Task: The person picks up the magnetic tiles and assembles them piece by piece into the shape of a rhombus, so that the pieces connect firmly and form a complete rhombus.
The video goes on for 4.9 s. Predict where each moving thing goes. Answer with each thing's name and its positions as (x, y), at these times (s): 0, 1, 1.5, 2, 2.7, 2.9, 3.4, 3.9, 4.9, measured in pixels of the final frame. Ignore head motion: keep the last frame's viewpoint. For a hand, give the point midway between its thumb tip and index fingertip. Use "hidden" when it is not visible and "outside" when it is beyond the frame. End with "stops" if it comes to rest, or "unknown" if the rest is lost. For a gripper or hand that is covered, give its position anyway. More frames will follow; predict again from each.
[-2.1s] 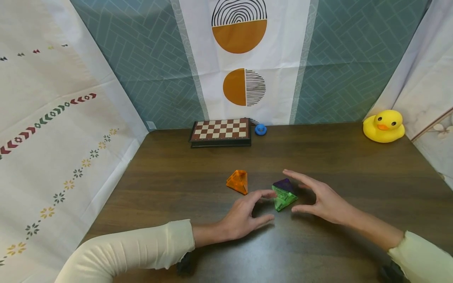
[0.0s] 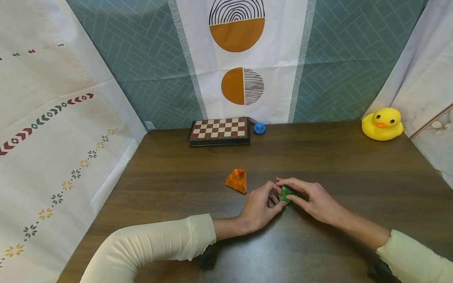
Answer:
orange magnetic tile pyramid: (237, 180) (237, 180) (237, 180) (237, 180) (237, 180) (238, 180) (243, 182) (249, 183) (251, 184)
green and purple magnetic tile piece: (285, 193) (284, 193) (282, 194) (282, 194) (280, 189) (279, 187) (274, 184) (270, 183) (268, 183)
left hand: (281, 200) (281, 200) (265, 185) (239, 171) (235, 180) (235, 179) (240, 181) (247, 182) (249, 182)
right hand: (281, 191) (280, 191) (282, 192) (284, 193) (282, 187) (281, 186) (275, 182) (271, 181) (270, 181)

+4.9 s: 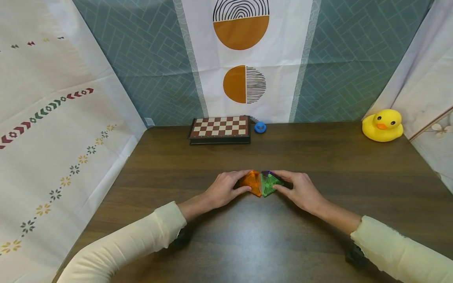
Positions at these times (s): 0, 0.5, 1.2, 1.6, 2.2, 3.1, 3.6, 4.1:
right hand: (271, 180) (269, 179) (266, 178) (264, 178) (265, 180) (262, 181) (259, 182) (257, 182)

